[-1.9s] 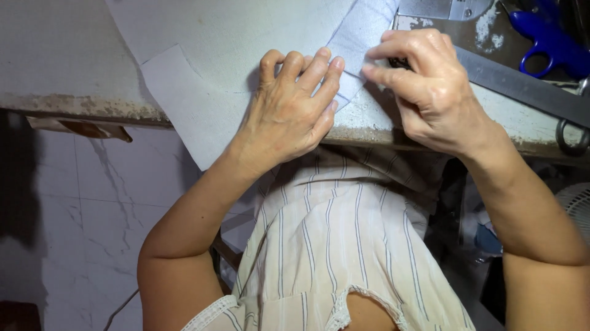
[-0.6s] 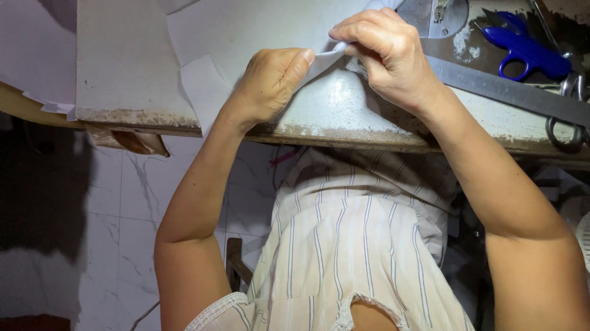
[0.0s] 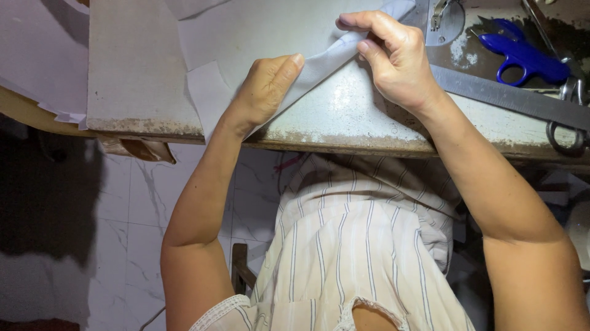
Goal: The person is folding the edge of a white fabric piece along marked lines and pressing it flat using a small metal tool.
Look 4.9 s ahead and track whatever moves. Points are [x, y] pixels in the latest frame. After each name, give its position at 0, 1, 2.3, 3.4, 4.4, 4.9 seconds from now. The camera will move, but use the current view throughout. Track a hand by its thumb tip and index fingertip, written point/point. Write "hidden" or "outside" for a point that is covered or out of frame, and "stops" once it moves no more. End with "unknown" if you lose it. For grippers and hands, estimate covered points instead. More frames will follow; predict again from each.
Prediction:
white fabric piece: [272, 46] [270, 81] [265, 85] [258, 94] [263, 87] [262, 89]
steel ruler: [512, 97] [512, 97] [460, 117] [450, 107] [422, 142] [437, 154]
left hand: [301, 60]/[281, 89] [336, 87]/[315, 81] [324, 86]/[319, 90] [319, 74]/[304, 78] [327, 77]/[314, 85] [328, 77]/[317, 83]
right hand: [364, 44]/[342, 22] [368, 103]/[347, 96] [382, 107]/[355, 85] [359, 103]/[348, 88] [348, 107]/[339, 87] [362, 119]/[352, 98]

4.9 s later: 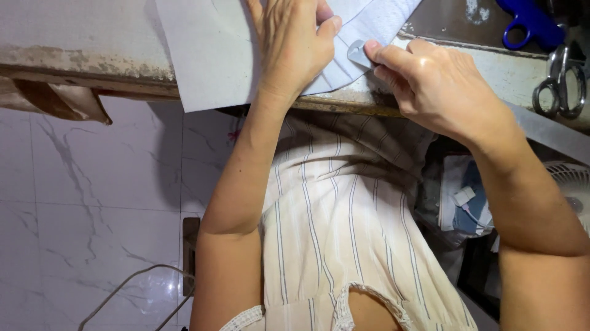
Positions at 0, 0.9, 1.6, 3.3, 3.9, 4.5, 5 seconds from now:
white fabric piece: [254, 28] [280, 16] outside [273, 10] [274, 11] [256, 19] [249, 26]
steel ruler: [502, 112] [564, 75] outside outside outside [577, 91] [504, 51]
left hand: [338, 20]/[325, 26] [359, 44]/[347, 43] [341, 9]/[340, 29] [338, 40]/[330, 32] [334, 34]/[344, 25] [337, 36]/outside [336, 28]/outside
right hand: [381, 75]/[369, 48] [450, 46]/[456, 24] [395, 45]/[390, 1] [383, 14]/[407, 17] unknown

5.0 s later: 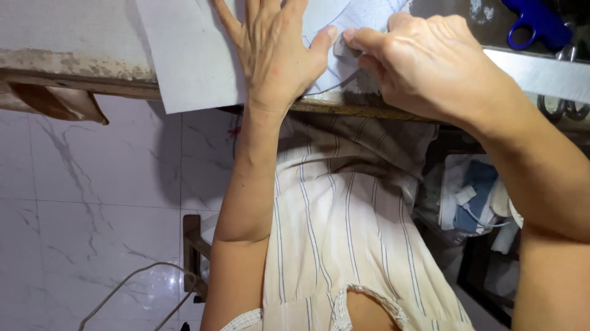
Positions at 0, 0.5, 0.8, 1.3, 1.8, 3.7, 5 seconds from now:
white fabric piece: [244, 28] [243, 30] [242, 22] [278, 22] [269, 25] [253, 29] [256, 25]
steel ruler: [507, 68] [538, 129] [517, 125] [566, 110] [546, 113] hidden hidden
left hand: [335, 30]/outside [330, 29]/outside [329, 29]/outside [329, 62]/[318, 12] [305, 62]/[326, 65] [328, 96]/[331, 74] [307, 94]/[337, 74]
right hand: [365, 56]/[350, 31] [414, 102]/[392, 76] [370, 88]/[350, 60] [459, 33]/[458, 2] [457, 21]/[448, 10] [374, 55]/[371, 16] [342, 51]/[379, 34]

